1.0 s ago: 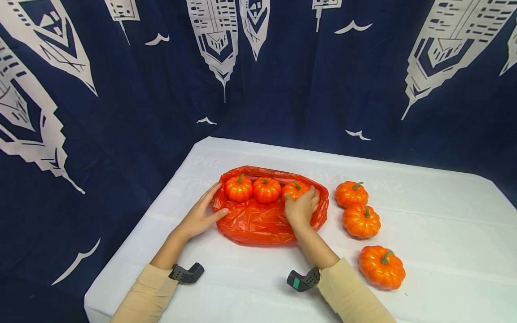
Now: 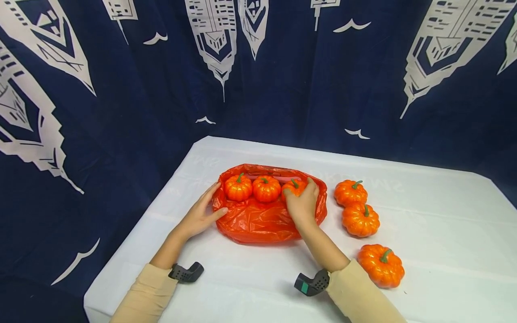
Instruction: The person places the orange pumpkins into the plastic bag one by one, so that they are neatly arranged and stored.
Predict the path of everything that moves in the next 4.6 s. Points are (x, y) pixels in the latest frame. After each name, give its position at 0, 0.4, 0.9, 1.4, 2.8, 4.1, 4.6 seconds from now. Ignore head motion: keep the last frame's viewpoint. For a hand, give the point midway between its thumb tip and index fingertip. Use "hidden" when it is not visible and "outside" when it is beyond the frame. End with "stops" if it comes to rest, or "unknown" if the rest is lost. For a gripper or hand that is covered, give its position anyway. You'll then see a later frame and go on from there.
right hand: (303, 182) (303, 180) (320, 177) (350, 167) (367, 169) unknown

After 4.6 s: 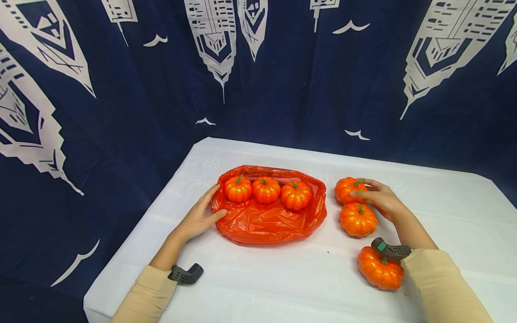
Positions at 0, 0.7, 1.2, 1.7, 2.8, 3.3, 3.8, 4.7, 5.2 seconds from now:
small orange pumpkin: hidden (351, 180) (344, 174) (332, 175) (294, 187) (277, 194) (263, 198) (242, 210) (240, 212)

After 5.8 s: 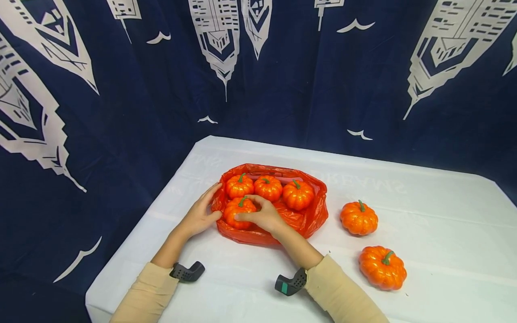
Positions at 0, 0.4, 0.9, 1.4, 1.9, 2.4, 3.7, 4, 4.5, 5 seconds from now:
right hand: (246, 206) (245, 207) (247, 205) (259, 200) (280, 193) (304, 191) (372, 195) (374, 200) (369, 209) (365, 212)

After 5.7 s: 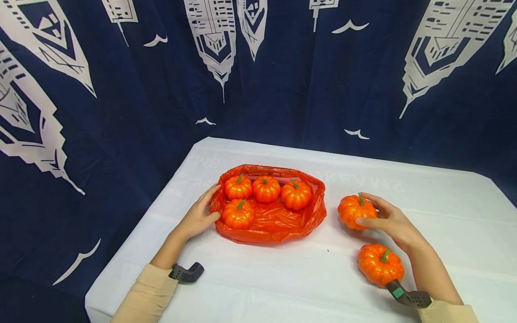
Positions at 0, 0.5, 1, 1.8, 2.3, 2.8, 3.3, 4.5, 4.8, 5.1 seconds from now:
small orange pumpkin: (357, 212) (352, 206) (336, 200) (305, 201) (286, 204) (269, 208) (267, 209) (266, 212) stops
right hand: (365, 205) (361, 199) (343, 193) (312, 194) (292, 198) (275, 200) (272, 203) (273, 206) stops

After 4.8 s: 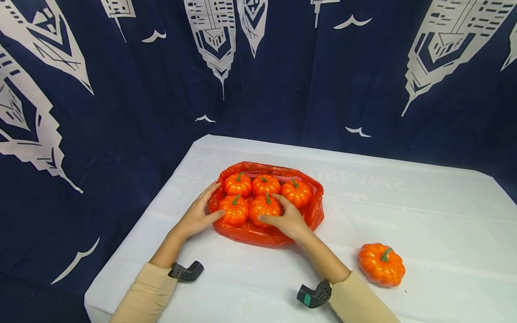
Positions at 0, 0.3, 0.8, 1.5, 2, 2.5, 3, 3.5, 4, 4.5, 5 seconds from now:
right hand: (271, 204) (269, 205) (267, 208) (269, 207) (273, 202) (282, 198) (306, 203) (335, 207) (367, 221) (386, 235) (391, 249)

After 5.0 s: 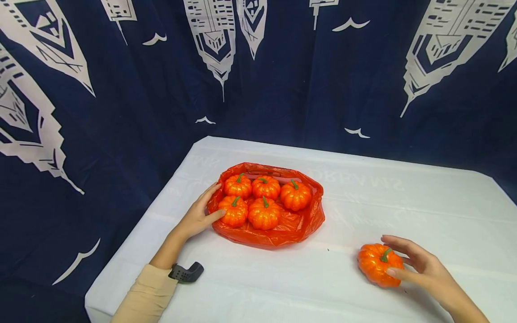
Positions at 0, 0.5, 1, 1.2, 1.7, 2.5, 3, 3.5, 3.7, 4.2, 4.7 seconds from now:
small orange pumpkin: (380, 265) (381, 264) (381, 265) (381, 264) (372, 255) (342, 227) (321, 212) (306, 203) (301, 202) (293, 204) (295, 209)
right hand: (390, 250) (388, 257) (387, 258) (387, 258) (378, 251) (350, 223) (330, 209) (314, 201) (306, 197) (297, 201) (300, 207)

